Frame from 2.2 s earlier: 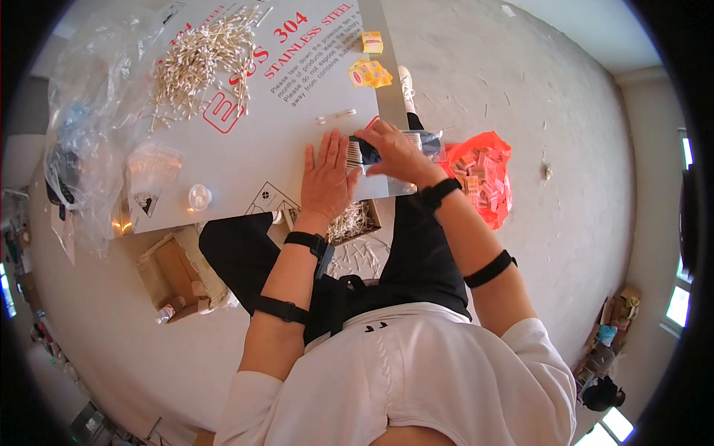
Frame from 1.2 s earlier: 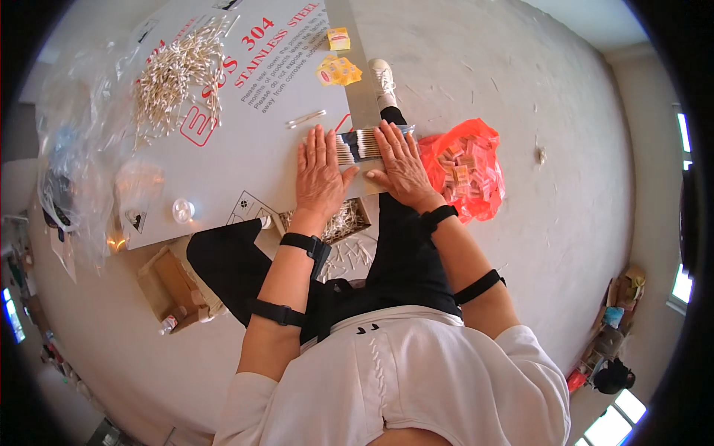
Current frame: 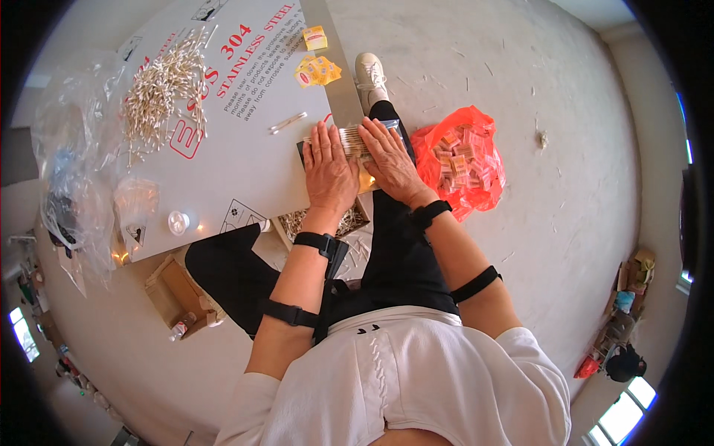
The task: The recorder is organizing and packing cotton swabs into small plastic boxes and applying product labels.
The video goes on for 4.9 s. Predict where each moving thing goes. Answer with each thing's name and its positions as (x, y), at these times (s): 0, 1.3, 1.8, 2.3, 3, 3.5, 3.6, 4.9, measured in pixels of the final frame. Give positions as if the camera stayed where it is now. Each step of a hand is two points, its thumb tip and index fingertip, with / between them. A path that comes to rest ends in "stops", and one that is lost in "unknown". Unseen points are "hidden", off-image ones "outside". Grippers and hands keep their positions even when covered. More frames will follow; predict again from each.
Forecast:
bunch of wooden cotton swabs: (351, 142) (356, 142) (353, 145) (353, 142) (351, 144) (354, 142) (352, 142) (369, 146)
left hand: (354, 157)/(332, 125) (334, 132)/(331, 116) (325, 132)/(320, 114) (329, 132)/(320, 115) (327, 169)/(326, 164) (346, 151)/(338, 137) (336, 145)/(323, 126) (300, 87)/(294, 74)
right hand: (368, 164)/(361, 126) (369, 126)/(371, 116) (373, 125)/(375, 115) (377, 126)/(374, 119) (377, 125)/(373, 120) (377, 126)/(377, 113) (378, 125)/(383, 110) (387, 135)/(386, 128)

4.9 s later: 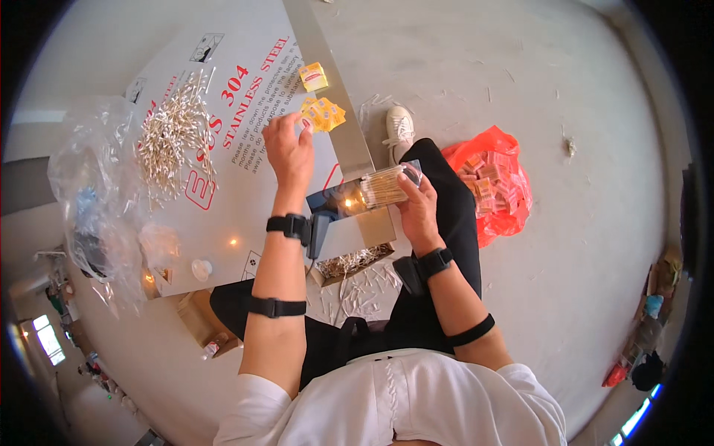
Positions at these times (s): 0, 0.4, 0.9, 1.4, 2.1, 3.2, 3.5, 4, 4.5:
small clear plastic pouch: (393, 185) (390, 186) (386, 184) (383, 184) (380, 184) stops
yellow product label: (309, 120) (303, 132) (313, 166) (346, 192) stops
left hand: (307, 129)/(298, 116) (302, 136)/(288, 132) (309, 170)/(310, 178) (340, 191)/(337, 200) (340, 194)/(336, 201) (334, 196)/(331, 200) (338, 197)/(335, 202) (338, 194)/(333, 203) (334, 193)/(333, 195)
right hand: (401, 176)/(401, 166) (411, 171)/(410, 161) (390, 167)/(389, 168) (382, 169)/(384, 173) (381, 169)/(381, 173) (395, 158)/(388, 168) (388, 161)/(391, 175) (384, 162)/(390, 177) (385, 161)/(392, 183)

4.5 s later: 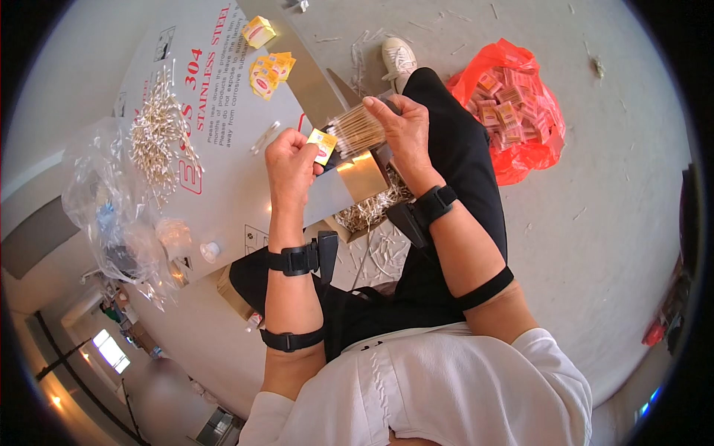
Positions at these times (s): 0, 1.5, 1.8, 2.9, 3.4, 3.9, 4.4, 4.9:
yellow product label: (321, 146) (323, 144) (332, 145) (349, 136) stops
left hand: (314, 147)/(312, 150) (320, 140)/(316, 146) (328, 146)/(325, 148) (333, 135)/(334, 140) (324, 140)/(311, 129) (365, 159)/(313, 130) (367, 156)/(313, 124) (372, 172)/(325, 138)
right hand: (365, 99)/(381, 122) (360, 102)/(375, 117) (362, 101)/(370, 117) (362, 100)/(368, 117) (368, 101)/(367, 114) (371, 99)/(369, 115) (370, 98)/(379, 112) (371, 98)/(375, 117)

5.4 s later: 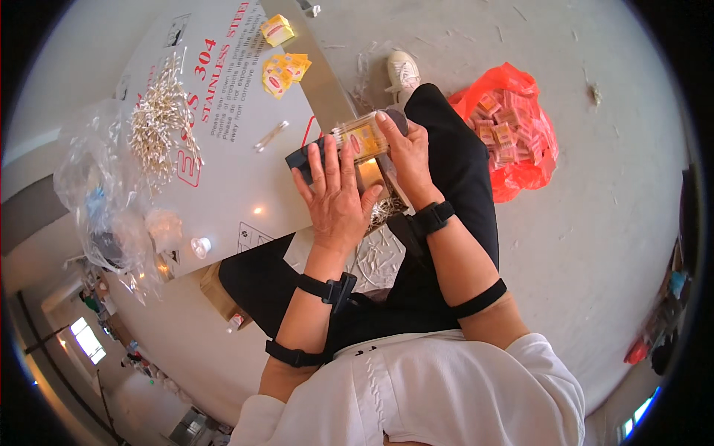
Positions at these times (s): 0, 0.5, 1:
small clear plastic pouch: (366, 136) (391, 129) (405, 104)
left hand: (376, 184)/(343, 142) (382, 169)/(336, 134) (354, 177)/(313, 153)
right hand: (380, 113)/(372, 129) (400, 113)/(400, 128) (441, 85)/(437, 90)

